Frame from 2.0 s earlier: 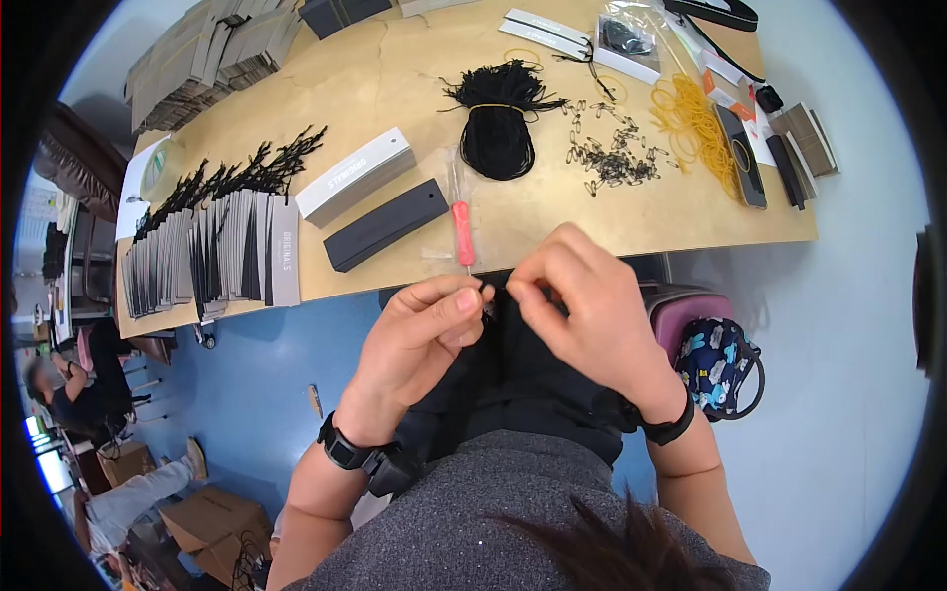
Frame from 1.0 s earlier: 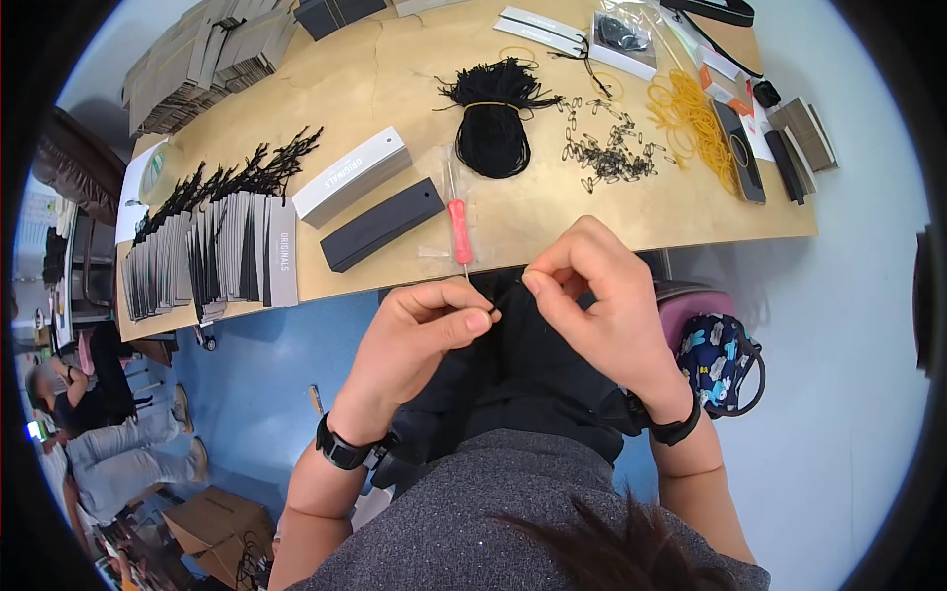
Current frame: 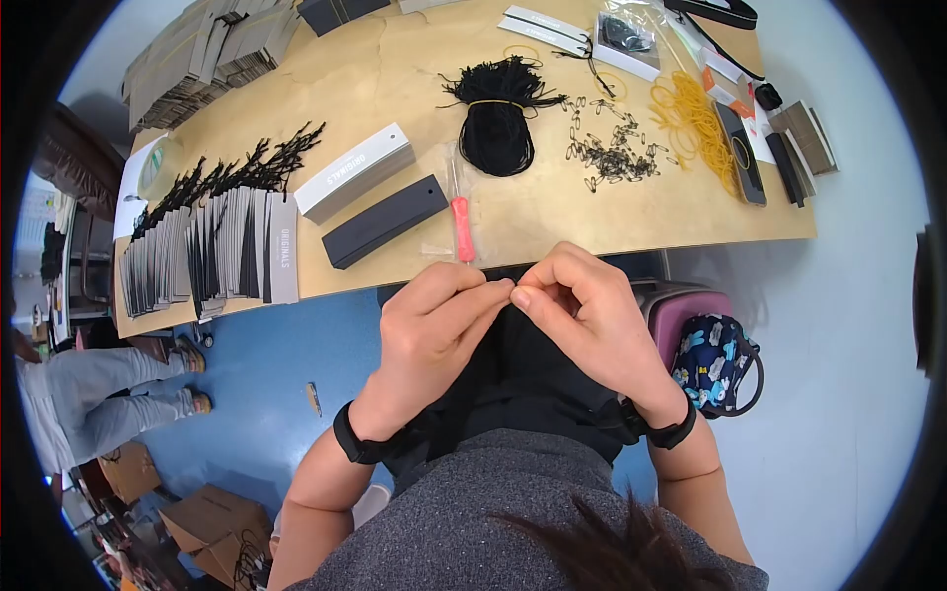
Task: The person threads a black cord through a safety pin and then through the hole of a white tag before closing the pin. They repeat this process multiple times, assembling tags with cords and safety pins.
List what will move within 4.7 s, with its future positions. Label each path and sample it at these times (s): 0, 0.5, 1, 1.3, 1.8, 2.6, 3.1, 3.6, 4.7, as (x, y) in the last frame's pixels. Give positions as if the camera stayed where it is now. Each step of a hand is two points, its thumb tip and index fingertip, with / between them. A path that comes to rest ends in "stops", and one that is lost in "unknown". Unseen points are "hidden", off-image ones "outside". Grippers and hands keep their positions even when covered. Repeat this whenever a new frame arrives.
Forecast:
black cord: (512, 294) (498, 297) (497, 313) (500, 322) (496, 320) (492, 305) (495, 298) (511, 296) (503, 287)
white paper tag: (351, 165) (351, 165) (351, 165) (351, 165) (351, 165) (351, 165) (351, 165) (351, 165) (365, 150)
left hand: (495, 298)/(505, 284) (481, 292)/(493, 283) (490, 305)/(502, 312) (496, 322)/(503, 326) (489, 318)/(495, 325) (482, 301)/(482, 298) (486, 302)/(487, 294) (486, 303)/(496, 299) (378, 161)/(368, 135)
right hand: (518, 301)/(529, 292) (511, 324)/(527, 315) (523, 313)/(518, 301) (514, 319)/(528, 309) (518, 335)/(518, 316) (511, 315)/(519, 297) (506, 306)/(519, 299) (534, 315)/(545, 305) (525, 295)/(531, 296)

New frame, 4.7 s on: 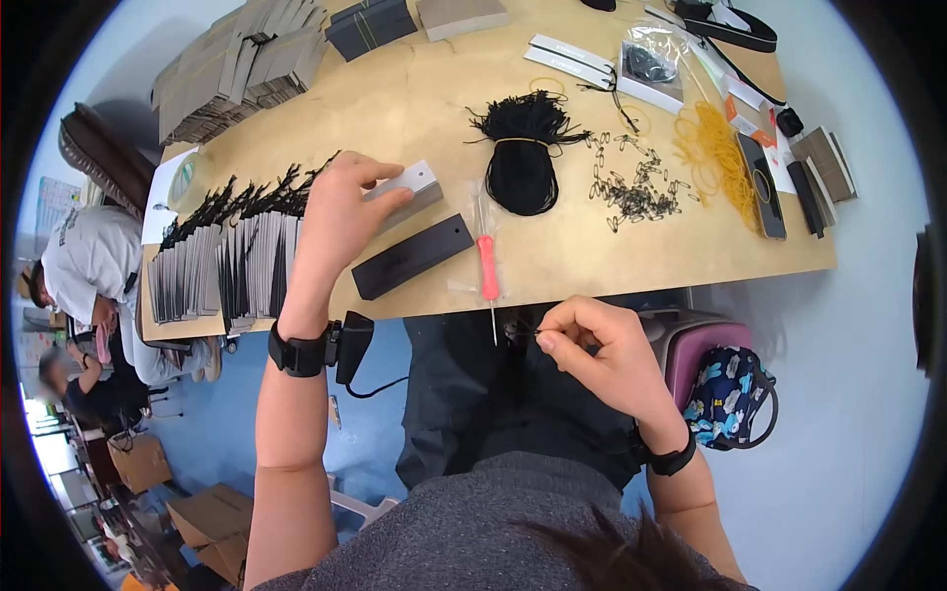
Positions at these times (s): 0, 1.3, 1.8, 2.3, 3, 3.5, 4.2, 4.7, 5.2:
black cord: (522, 328) hidden (537, 352) (509, 343) (496, 370) (484, 376) (515, 362) (504, 306) (520, 320)
small safety pin: (537, 332) hidden (552, 355) hidden hidden hidden hidden (561, 318) (577, 282)
white paper tag: (394, 185) (417, 236) (470, 351) (473, 337) (462, 387) (448, 376) (443, 391) (391, 344) (415, 394)
black paper tag: (411, 253) (428, 250) (447, 299) (464, 342) (455, 389) hidden hidden hidden hidden
left hand: (406, 197)/(397, 170) (432, 246)/(421, 218) (478, 363)/(481, 330) (485, 346)/(491, 328) (468, 394)/(486, 377) (456, 390)/(471, 372) (459, 392)/(471, 362) (386, 338)/(403, 279) (409, 404)/(443, 355)

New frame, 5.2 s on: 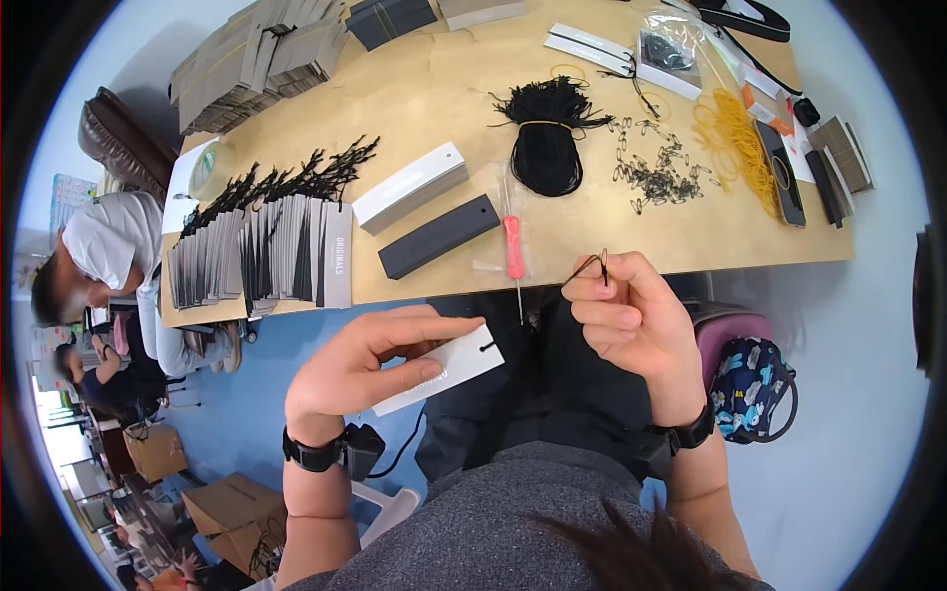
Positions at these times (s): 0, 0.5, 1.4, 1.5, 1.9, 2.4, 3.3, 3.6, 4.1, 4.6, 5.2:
black cord: (547, 295) (311, 141) hidden hidden hidden hidden hidden hidden hidden hidden hidden
small safety pin: (604, 257) (294, 115) hidden hidden hidden hidden hidden hidden hidden hidden hidden
white paper tag: (440, 371) (318, 228) (341, 258) stops
black cord: hidden hidden (549, 263) (538, 283) (537, 296) (544, 311) (542, 310) (540, 289) (542, 290) (540, 292) (524, 301)
small safety pin: hidden hidden hidden hidden hidden hidden (632, 206) (614, 222) (550, 284) (546, 293) (540, 295)
left hand: (434, 380)/(469, 331) (309, 220)/(302, 174) (529, 246)/(557, 257) (529, 241)/(560, 254) (525, 266)/(548, 273) (535, 310)/(553, 318) (530, 312)/(532, 306) (531, 293)/(536, 288) (533, 295)/(536, 286) (529, 298)/(533, 300) (497, 313)/(512, 308)
right hand: (614, 253)/(599, 270) (605, 289)/(556, 280) (554, 338)/(554, 321) (549, 376)/(545, 363) (563, 331)/(573, 318) (556, 324)/(564, 312) (637, 213)/(646, 213) (624, 225)/(630, 230) (562, 280)/(551, 301) (561, 302)/(562, 280) (556, 305)/(567, 300)

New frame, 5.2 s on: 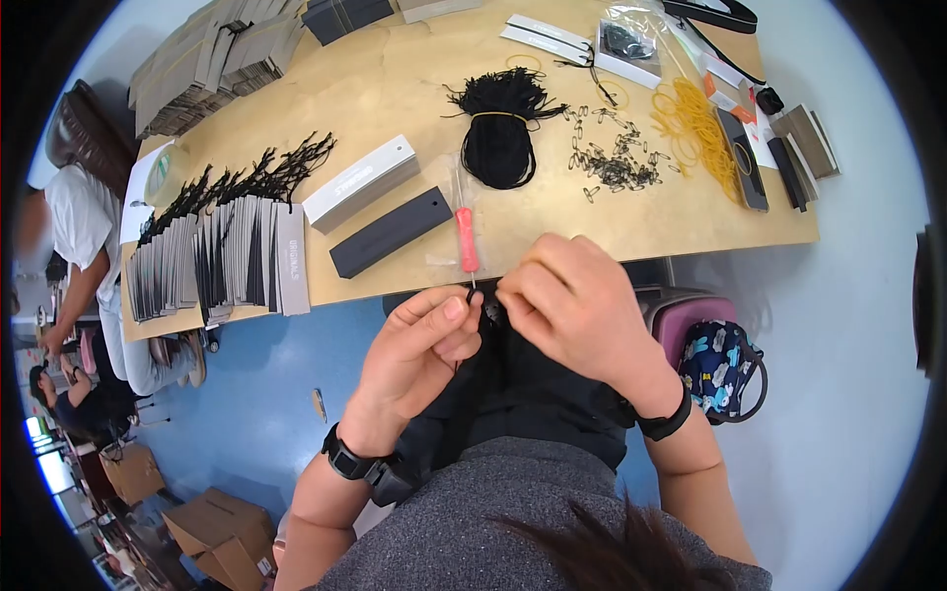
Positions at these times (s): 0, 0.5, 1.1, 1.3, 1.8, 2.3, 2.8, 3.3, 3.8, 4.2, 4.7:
black cord: (479, 294) (495, 311) (491, 320) (493, 313) (487, 306) stops
left hand: (452, 308)/(467, 301) (485, 311)/(487, 306) (482, 315)/(496, 320) (480, 313)/(479, 307) (474, 306)/(481, 303) (469, 304)/(478, 304) (469, 308)/(474, 317) (470, 308)/(471, 314) (474, 317)/(476, 312) (470, 317)/(472, 303) (465, 318)/(469, 308)
right hand: (513, 297)/(524, 291) (508, 316)/(522, 303) (509, 333)/(517, 318) (506, 321)/(510, 308) (503, 319)/(512, 304) (511, 319)/(513, 291) (505, 325)/(506, 304) (504, 324)/(510, 306) (502, 324)/(503, 303) (503, 327)/(508, 312) (501, 319)/(490, 303)

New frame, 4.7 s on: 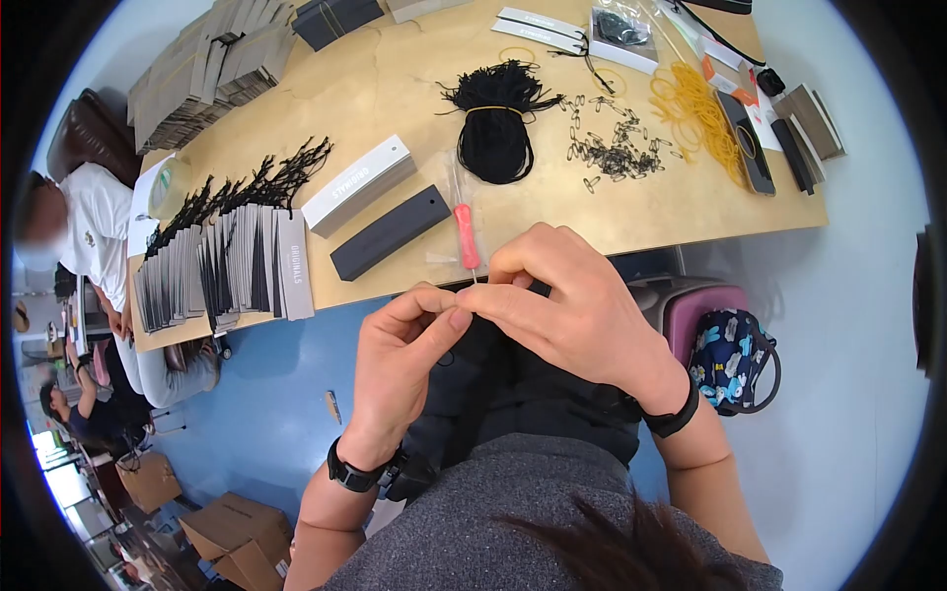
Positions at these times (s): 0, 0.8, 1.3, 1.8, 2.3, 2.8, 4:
left hand: (464, 317)/(468, 306) (468, 311)/(469, 290) (445, 318)/(457, 308) (449, 312)/(464, 305) (468, 313)/(470, 301) stops
right hand: (499, 317)/(486, 300) (500, 313)/(505, 310) (513, 297)/(525, 288) (528, 291)/(534, 284) (501, 318)/(515, 305) (498, 325)/(493, 304) (490, 317)/(494, 304)

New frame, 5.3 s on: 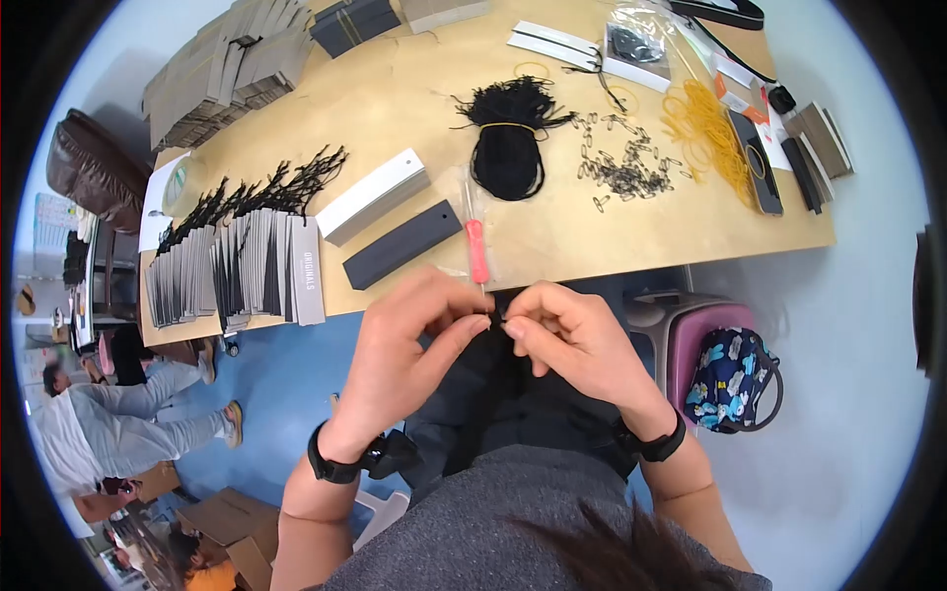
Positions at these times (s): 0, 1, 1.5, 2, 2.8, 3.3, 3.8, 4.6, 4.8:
black cord: (497, 316) (501, 359) (517, 359) (500, 341) (498, 326) (489, 352) (488, 370) (471, 377) (501, 346)
small safety pin: (505, 324) (516, 361) (534, 361) hidden hidden hidden hidden hidden (543, 355)
white paper tag: (368, 191) (406, 232) (449, 330) (467, 323) (466, 322) (453, 367) (454, 374) (450, 367) (437, 380)
black paper tag: (401, 241) (413, 241) (437, 287) (460, 329) (456, 326) (446, 370) (447, 377) hidden hidden
left hand: (479, 329)/(485, 305) (418, 237)/(409, 210) (456, 342)/(456, 303) (473, 336)/(469, 305) (478, 329)/(485, 309) (460, 373)/(473, 356) (456, 380)/(473, 365) (459, 369)/(471, 351) (451, 377)/(463, 357)
right hand: (509, 330)/(503, 316) (523, 365)/(529, 361) (541, 365)/(544, 361) (511, 361)/(516, 356) (511, 331)/(518, 328) (514, 346)/(512, 333) (493, 347)/(500, 371) (474, 390)/(486, 381) (536, 330)/(533, 331)

